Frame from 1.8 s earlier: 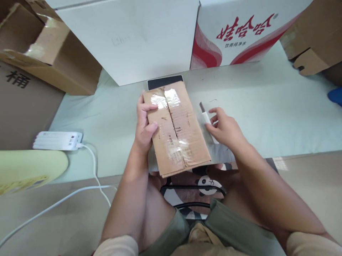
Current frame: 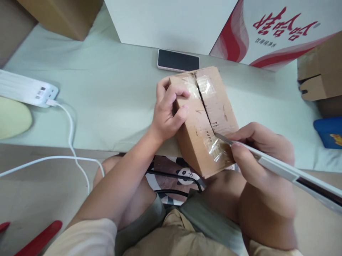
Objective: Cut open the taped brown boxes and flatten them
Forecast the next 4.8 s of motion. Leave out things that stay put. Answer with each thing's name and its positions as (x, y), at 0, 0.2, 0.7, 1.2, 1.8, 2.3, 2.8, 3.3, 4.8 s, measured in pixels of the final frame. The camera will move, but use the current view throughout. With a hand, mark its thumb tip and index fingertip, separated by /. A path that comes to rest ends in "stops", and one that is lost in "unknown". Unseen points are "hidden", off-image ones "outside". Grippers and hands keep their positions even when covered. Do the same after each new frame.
slim white utility knife: (281, 169) (279, 169) (282, 172) (285, 164) (287, 162) (273, 159) (276, 161) (279, 164) (288, 170)
right hand: (231, 145)/(233, 151) (230, 145)/(232, 151) (230, 149)/(232, 153) (245, 143)/(232, 152) (255, 146)/(226, 143) (293, 156)/(238, 150) (308, 165)/(248, 157) (318, 167)/(253, 160) (262, 152)/(245, 160)

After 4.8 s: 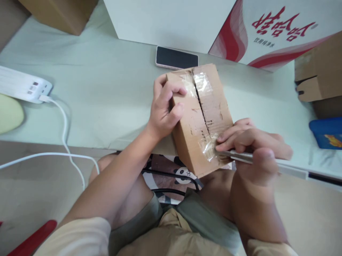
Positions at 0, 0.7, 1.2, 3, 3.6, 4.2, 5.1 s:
small taped brown cardboard box: (200, 119) (200, 119) (200, 120) (189, 102) (189, 98) (205, 86) (197, 83)
left hand: (182, 109)/(185, 96) (183, 110)/(186, 96) (186, 103)/(183, 97) unknown
right hand: (257, 150)/(240, 159) (232, 149)/(225, 158) (253, 152)/(245, 165) (224, 122)/(205, 105) (209, 122)/(215, 98) (239, 115)/(252, 92) (214, 118)/(237, 98)

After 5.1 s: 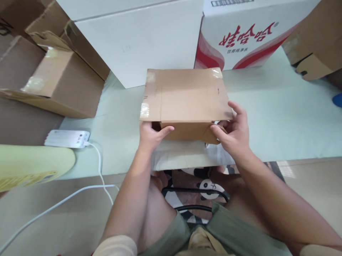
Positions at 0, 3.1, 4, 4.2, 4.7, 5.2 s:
small taped brown cardboard box: (185, 103) (164, 100) (334, 31) stops
brown cardboard box with torn taped seam: (53, 82) (53, 82) (53, 82) (53, 82) (53, 82) (50, 91)
right hand: (210, 126)/(224, 104) (206, 124)/(209, 121) outside (274, 82)/(276, 77) (100, 106)/(92, 103) (60, 113)/(60, 107)

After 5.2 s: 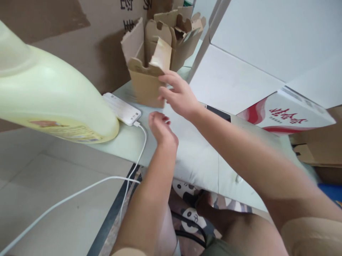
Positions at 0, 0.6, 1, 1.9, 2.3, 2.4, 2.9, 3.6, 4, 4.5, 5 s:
slim white utility knife: (238, 178) (238, 178) (238, 178) (238, 178) (238, 178) (238, 178) (238, 178) (269, 159) (262, 164) (257, 163) (259, 165)
brown cardboard box with torn taped seam: (149, 65) (198, 139) (185, 145) (173, 134) (188, 103) (190, 114) (181, 114) (177, 104) (178, 105) (175, 108) (173, 107)
left hand: (161, 115)/(156, 117) (189, 100)/(196, 103) (218, 108)/(223, 114) (206, 116)/(211, 113) (213, 114)/(213, 124) (215, 117)/(213, 127) (214, 122)/(213, 124) (207, 117)/(210, 118) (213, 121)/(212, 120) (210, 122)/(214, 121) (212, 122)/(215, 123)
right hand: (163, 91)/(163, 86) (265, 179)/(265, 182) (287, 185)/(290, 190) (271, 164)/(253, 159) (263, 181)/(260, 155) (265, 180)/(267, 153) (259, 166)/(254, 153) (267, 166)/(257, 156) (265, 170)/(250, 154) (261, 172)/(247, 156) (264, 173)/(247, 156)

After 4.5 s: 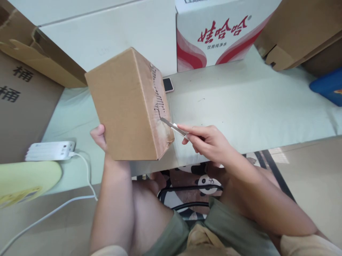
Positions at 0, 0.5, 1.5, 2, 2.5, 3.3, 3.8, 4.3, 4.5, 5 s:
slim white utility knife: (180, 131) (180, 132) (179, 132) (178, 134) (180, 135) (179, 140) (192, 121) (199, 130) stops
brown cardboard box with torn taped seam: (129, 107) (129, 107) hidden hidden (127, 103) (122, 99) (144, 105) (166, 111) (163, 111) (152, 110)
right hand: (188, 137)/(173, 127) (188, 137)/(173, 127) (187, 138)/(171, 128) (188, 141)/(170, 131) (188, 141)/(171, 131) (187, 145)/(170, 136) (199, 131)/(189, 123) (187, 131)/(186, 107) (183, 135)/(181, 111) (185, 136)/(180, 131)

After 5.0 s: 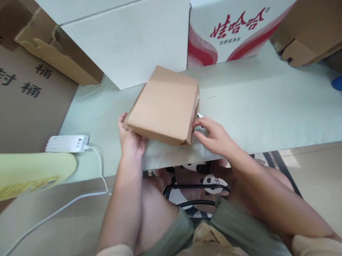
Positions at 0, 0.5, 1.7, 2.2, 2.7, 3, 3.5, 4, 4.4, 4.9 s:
brown cardboard box with torn taped seam: (163, 105) (169, 103) (179, 129) (164, 121) (168, 113) (166, 100) (287, 31) outside stops
left hand: (136, 117)/(133, 115) (137, 115)/(144, 111) unknown
right hand: (194, 132)/(190, 127) (194, 135)/(202, 100) (225, 113)/(216, 114) (231, 101)/(221, 106) (216, 110)/(211, 111) (213, 113)/(213, 119) (309, 112)/(306, 123) (338, 50)/outside (160, 108)/(158, 104) (49, 108)/(37, 104)

